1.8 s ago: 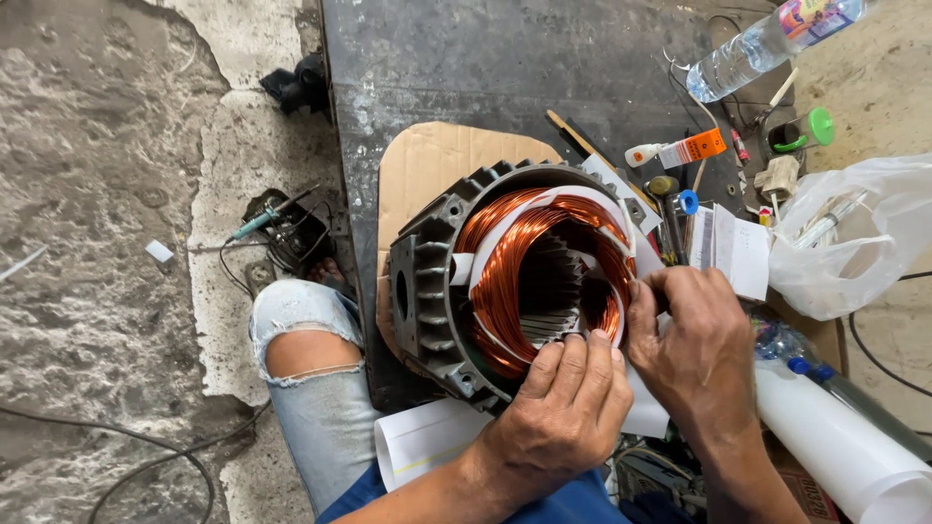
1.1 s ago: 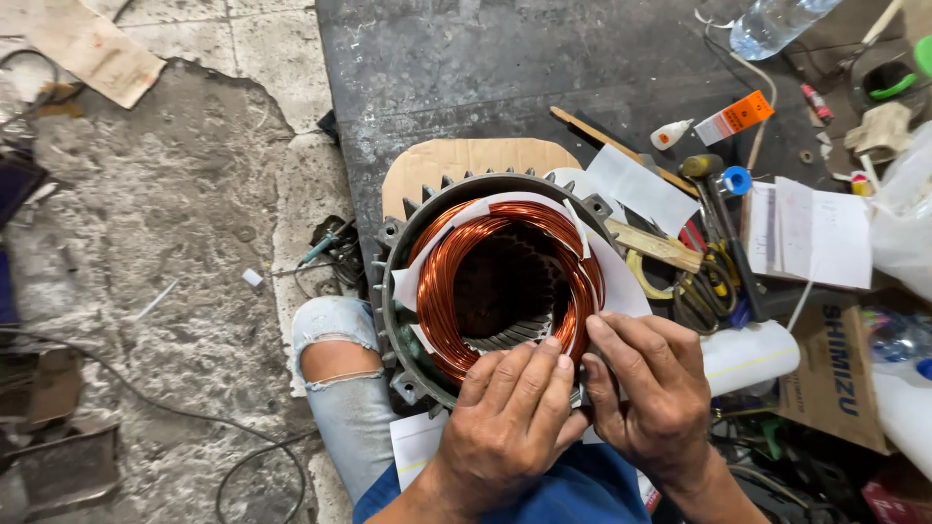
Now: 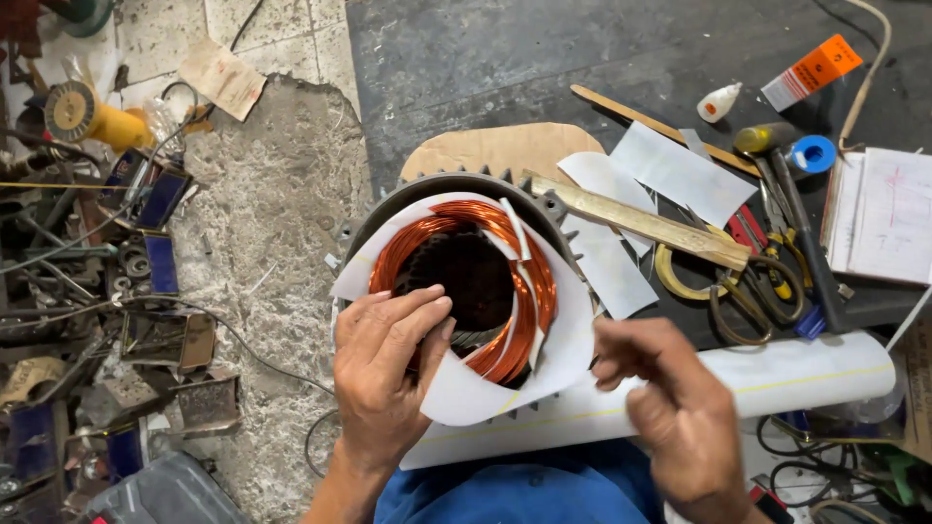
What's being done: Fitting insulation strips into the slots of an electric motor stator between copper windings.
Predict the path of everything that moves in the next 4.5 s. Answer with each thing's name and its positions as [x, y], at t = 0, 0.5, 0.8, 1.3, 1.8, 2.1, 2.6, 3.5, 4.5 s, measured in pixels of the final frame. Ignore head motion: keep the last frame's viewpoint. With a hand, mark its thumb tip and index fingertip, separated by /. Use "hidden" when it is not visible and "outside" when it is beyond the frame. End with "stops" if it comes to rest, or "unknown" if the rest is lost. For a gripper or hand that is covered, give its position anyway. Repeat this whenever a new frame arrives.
white insulation paper strip: [561, 349] [536, 364] [544, 354] [551, 344] [542, 373] [542, 369] [540, 378] [541, 366] [545, 348]
left hand: [446, 317]/[449, 306] [352, 247]/[346, 230] [361, 250]/[357, 229] [329, 254]/[351, 229] [324, 263]/[345, 223] [324, 261]/[346, 223] [333, 260]/[345, 225] [322, 261]/[339, 233] [327, 262]/[347, 233]
right hand: [637, 393]/[601, 329] [558, 295]/[556, 255] [565, 297]/[579, 239] [554, 281]/[556, 260] [538, 261]/[546, 252] [539, 263]/[543, 261] [534, 260]/[538, 259] [517, 267]/[533, 283] [549, 298]/[560, 328]

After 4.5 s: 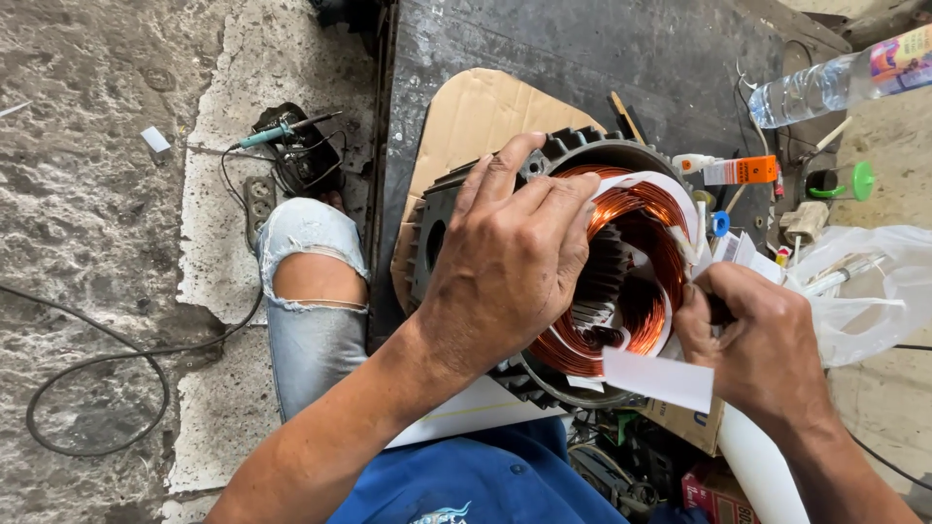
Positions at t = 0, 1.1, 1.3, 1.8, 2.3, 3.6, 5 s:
white insulation paper strip: [681, 346] [676, 359] [672, 365] [673, 360] [673, 357] [707, 316] [694, 325]
right hand: [698, 303]/[716, 334] [697, 274]/[712, 303] [699, 284]/[721, 322] [710, 300]/[723, 344] [704, 287]/[721, 343] [711, 325]/[722, 375] [681, 335]/[697, 354]

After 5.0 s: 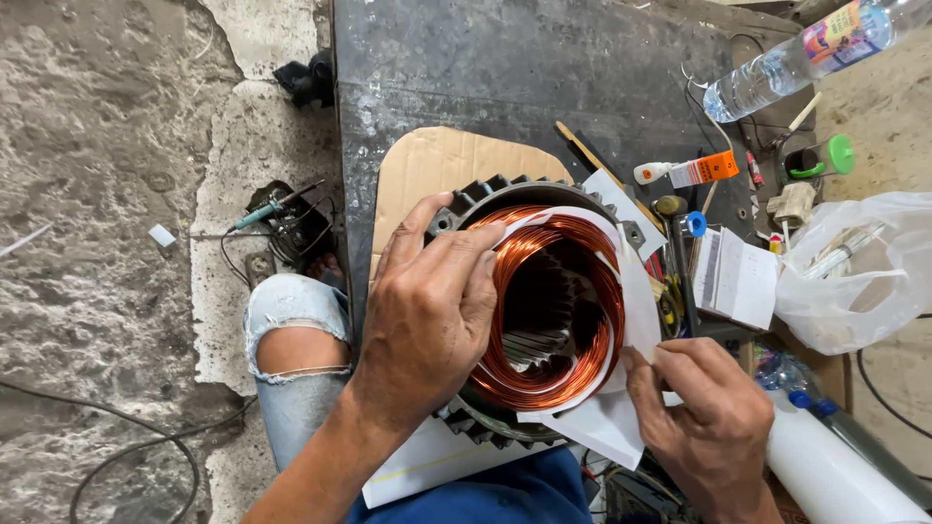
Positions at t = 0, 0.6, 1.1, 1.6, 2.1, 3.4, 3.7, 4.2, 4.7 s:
white insulation paper strip: [636, 342] [632, 370] [639, 356] [647, 343] [633, 331] [625, 338] stops
left hand: [484, 263]/[501, 231] [492, 260]/[511, 227] [503, 257]/[520, 227] [524, 259]/[513, 232] [511, 252]/[499, 234] [471, 276]/[484, 235] [467, 276]/[473, 235] stops
right hand: [626, 354]/[645, 371] [624, 357]/[639, 331] [633, 355]/[652, 330] [633, 373]/[672, 298] [653, 376]/[637, 319] [635, 303]/[649, 342] [620, 312]/[648, 345] [604, 310]/[632, 340] [604, 313]/[620, 325]

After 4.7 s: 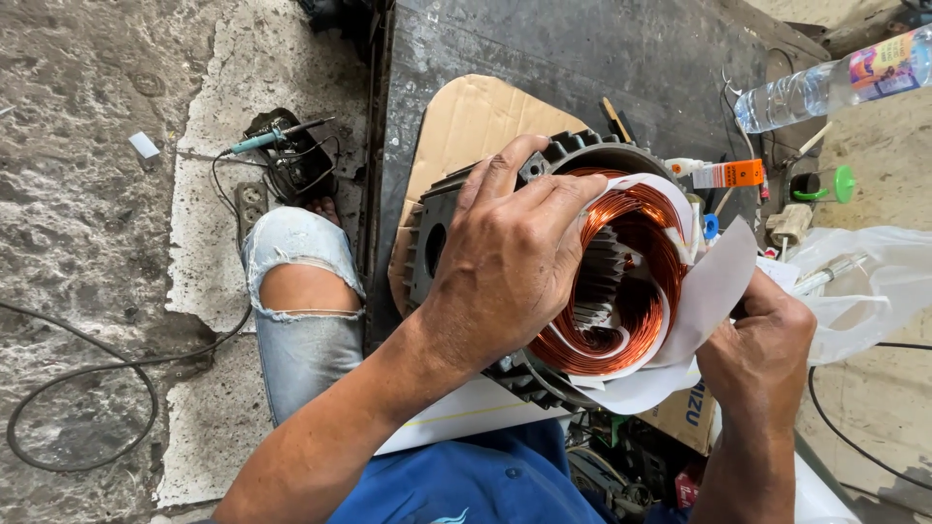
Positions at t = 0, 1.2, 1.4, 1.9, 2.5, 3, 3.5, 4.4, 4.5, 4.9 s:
right hand: [679, 285]/[692, 300] [682, 285]/[695, 302] [681, 284]/[700, 308] [681, 285]/[698, 307] [679, 285]/[698, 309] [678, 283]/[699, 310] [682, 285]/[706, 318] stops

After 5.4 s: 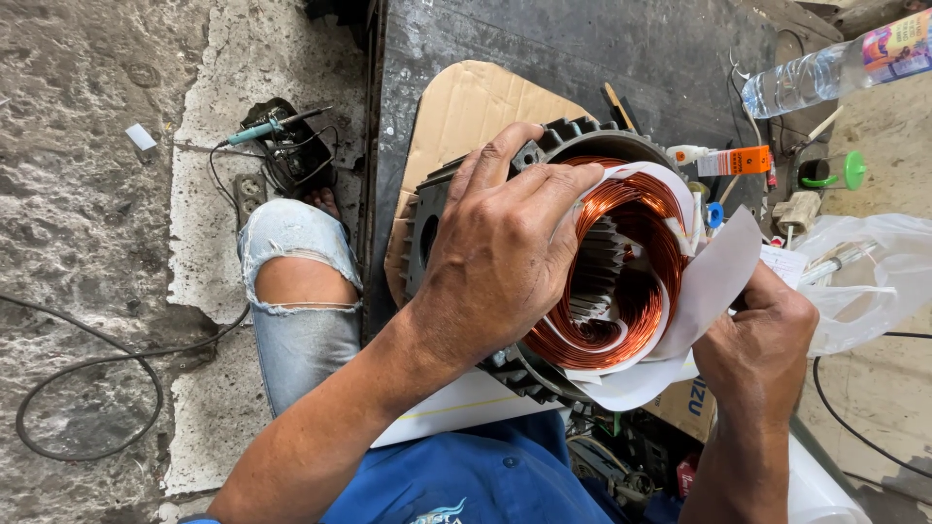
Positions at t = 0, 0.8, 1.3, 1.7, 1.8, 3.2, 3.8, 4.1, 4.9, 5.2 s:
white insulation paper strip: [696, 306] [695, 304] [696, 304] [696, 303] [697, 302] [681, 327] [691, 320] [681, 324] [689, 325] [692, 324]
left hand: [573, 210]/[597, 169] [567, 207]/[598, 165] [566, 207]/[600, 164] [567, 207]/[600, 165] [564, 208]/[602, 166] [694, 206]/[687, 193] [659, 206]/[684, 193] [655, 222]/[675, 206] [641, 215]/[666, 216] [667, 205]/[677, 203]
right hand: [684, 278]/[701, 300] [682, 274]/[692, 288] [681, 271]/[697, 294] [683, 273]/[695, 287] [686, 276]/[702, 295] [656, 279]/[671, 234] [693, 270]/[672, 243] [690, 271]/[687, 270] [696, 281]/[690, 268] [690, 256]/[683, 257]

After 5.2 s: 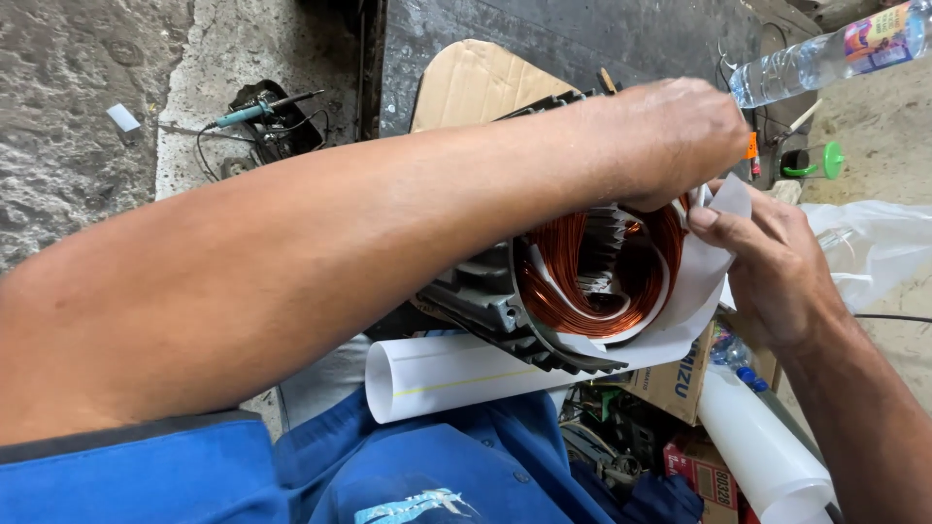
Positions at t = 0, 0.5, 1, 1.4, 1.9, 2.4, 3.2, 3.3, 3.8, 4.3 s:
left hand: [671, 175]/[680, 173] [625, 306]/[618, 304] [597, 290]/[589, 279] [614, 263]/[603, 249] [625, 191]/[654, 208] [634, 263]/[618, 267] [616, 263]/[605, 265] [610, 268]/[603, 267] [624, 259]/[614, 260] [616, 244]/[591, 252]
right hand: [697, 217]/[690, 221] [751, 211]/[679, 208] [757, 204]/[688, 210] [759, 202]/[700, 223] [770, 201]/[702, 209] [758, 196]/[691, 191] [743, 201]/[680, 197] [746, 200]/[683, 210] [728, 208]/[713, 246] [741, 240]/[705, 199]

